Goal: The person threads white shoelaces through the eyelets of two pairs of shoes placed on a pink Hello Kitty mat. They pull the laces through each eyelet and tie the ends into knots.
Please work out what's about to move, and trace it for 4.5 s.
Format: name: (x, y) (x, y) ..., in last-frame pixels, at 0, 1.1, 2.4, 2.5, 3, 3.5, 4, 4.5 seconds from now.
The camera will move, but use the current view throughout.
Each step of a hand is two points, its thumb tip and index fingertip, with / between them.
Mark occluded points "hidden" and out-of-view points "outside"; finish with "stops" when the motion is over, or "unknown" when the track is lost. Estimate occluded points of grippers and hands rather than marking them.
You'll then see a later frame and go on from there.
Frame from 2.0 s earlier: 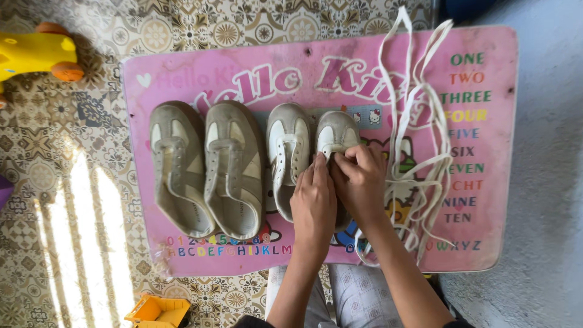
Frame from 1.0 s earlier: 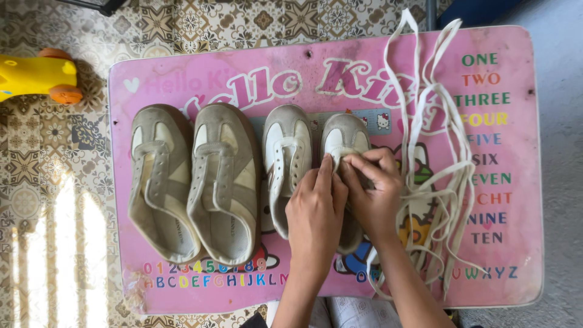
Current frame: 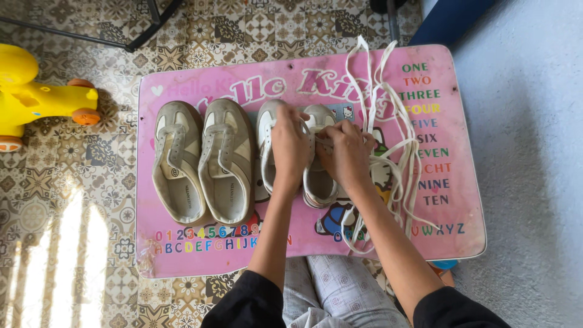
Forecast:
white shoelace: (314, 133) (310, 133) (338, 131) (334, 128) (335, 129) (312, 135) (324, 130) (315, 130)
left hand: (299, 120)/(297, 114) (148, 78)/(164, 73) (330, 135)/(329, 126) (308, 130)/(305, 128) (341, 130)/(342, 119) (264, 126)/(261, 128) (321, 138)/(308, 138) (346, 149)/(338, 157)
right hand: (318, 148)/(321, 137) (368, 131)/(366, 130) (364, 137)/(365, 141) (388, 129)/(385, 137) (338, 134)/(342, 116) (333, 151)/(338, 136) (341, 139)/(340, 131) (335, 136)/(337, 138)

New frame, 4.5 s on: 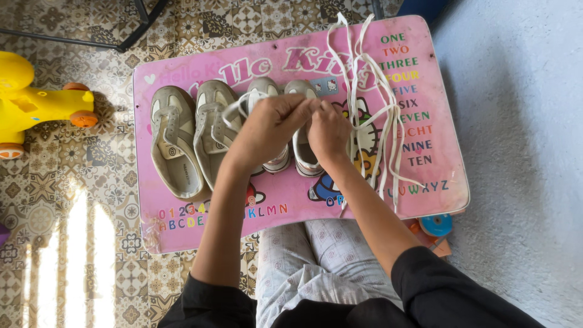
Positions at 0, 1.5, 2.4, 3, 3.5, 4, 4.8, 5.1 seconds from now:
white shoelace: (291, 102) (291, 109) (298, 106) (304, 107) (303, 100) (282, 99) (288, 95) (286, 96)
left hand: (312, 106)/(308, 117) (294, 125)/(290, 116) (288, 91)/(295, 90) (306, 110)/(320, 89) (306, 92)/(307, 92) (314, 95)/(317, 89) (309, 105)/(307, 106) (311, 104)/(309, 104)
right hand: (315, 112)/(317, 114) (305, 124)/(295, 110) (310, 108)/(304, 101) (325, 98)/(320, 89) (331, 102)/(328, 95) (321, 108)/(320, 108) (325, 108)/(324, 104) (327, 107)/(325, 103)

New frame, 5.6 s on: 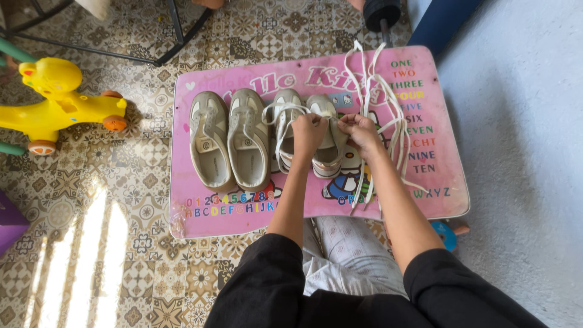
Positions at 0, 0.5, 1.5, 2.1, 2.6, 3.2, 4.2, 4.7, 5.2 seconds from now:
white shoelace: (308, 111) (314, 117) (319, 116) (317, 119) (318, 116) (336, 118) stops
left hand: (324, 119)/(321, 119) (325, 122)/(321, 121) (322, 119)/(319, 118) (323, 122)/(323, 121) (324, 120)/(325, 123) (305, 117)/(307, 112) (284, 117)/(284, 103) (314, 119)/(316, 120) (318, 122)/(319, 119)
right hand: (339, 124)/(340, 121) (337, 124)/(337, 120) (332, 127)/(333, 120) (333, 125)/(334, 120) (332, 120)/(332, 112) (388, 109)/(382, 110) (479, 118)/(486, 111) (347, 116)/(348, 114) (353, 120)/(348, 112)

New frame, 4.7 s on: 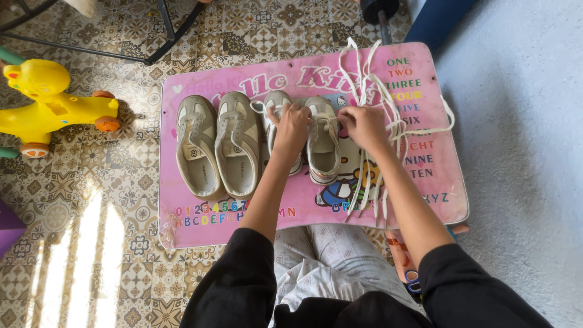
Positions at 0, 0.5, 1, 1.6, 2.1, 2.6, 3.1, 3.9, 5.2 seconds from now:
white shoelace: (323, 119) (326, 118) (324, 115) (320, 118) (325, 111) (326, 140) (326, 122) (304, 112) (325, 147)
left hand: (304, 119)/(307, 120) (309, 122)/(310, 119) (307, 120)/(306, 119) (306, 120)/(296, 118) (328, 103)/(311, 105) (328, 152)/(327, 161) (314, 131)/(310, 135) (273, 104)/(274, 103) (332, 172)/(333, 180)
right hand: (339, 115)/(339, 114) (344, 120)/(339, 111) (339, 117)/(337, 119) (330, 119)/(333, 126) (332, 110)/(336, 113) (334, 151)/(331, 154) (341, 135)/(338, 130) (325, 117)/(317, 112) (333, 158)/(333, 163)

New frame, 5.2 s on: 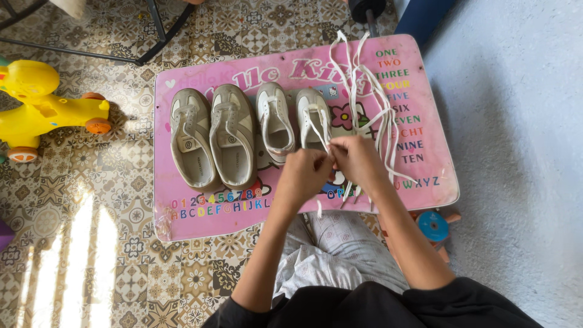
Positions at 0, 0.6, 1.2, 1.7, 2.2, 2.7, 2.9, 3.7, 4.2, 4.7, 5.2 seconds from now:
small white and grey sneaker: (314, 125) (314, 125) (314, 125) (314, 125) (314, 125) (314, 125) (321, 133) (317, 134) (327, 145) stops
white shoelace: (322, 135) (325, 160) (337, 204) (346, 224) (339, 214) (318, 121) (323, 112) (333, 111) (326, 140) (334, 184) (347, 229)
left hand: (330, 158)/(331, 167) (330, 187)/(328, 195) (342, 254)/(343, 256) (362, 287)/(359, 285) (344, 269)/(344, 268) (301, 123)/(302, 101) (315, 120)/(320, 105) (305, 115)/(294, 111) (316, 135)/(312, 144) (332, 195)/(334, 201) (356, 276)/(353, 277)
right hand: (330, 147)/(331, 152) (334, 183)/(332, 176) (344, 243)/(342, 240) (358, 274)/(355, 267) (357, 274)/(354, 263) (336, 118)/(339, 118) (326, 109)/(332, 109) (360, 115)/(357, 121) (341, 157)/(339, 159) (342, 208)/(336, 207) (355, 264)/(349, 264)

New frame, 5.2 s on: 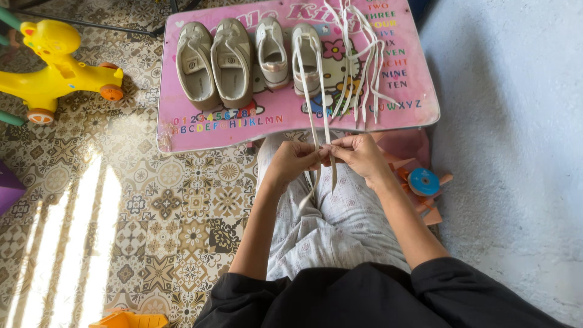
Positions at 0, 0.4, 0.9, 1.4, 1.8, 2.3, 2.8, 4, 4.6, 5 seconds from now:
small white and grey sneaker: (307, 61) (307, 61) (307, 61) (307, 61) (307, 61) (307, 61) (307, 61) (340, 84) (313, 47) (308, 5)
white shoelace: (321, 114) (320, 115) (325, 121) (324, 116) (318, 101) (323, 72) (307, 48) (336, 18) (319, 20) (325, 50)
left hand: (327, 151)/(327, 159) (325, 174)/(329, 174) (327, 180)/(327, 172) (328, 173)/(328, 163) (322, 145)/(325, 138) (325, 107)/(332, 106) (308, 70)/(322, 77) (325, 50)/(337, 57) (324, 48)/(333, 57) (327, 80)/(337, 86)
right hand: (329, 148)/(324, 150) (333, 172)/(328, 170) (343, 181)/(338, 177) (338, 175)/(335, 169) (331, 147)/(326, 145) (337, 123)/(332, 122) (334, 85)/(330, 89) (335, 108)/(361, 97) (328, 55)/(323, 73) (350, 65)/(343, 74)

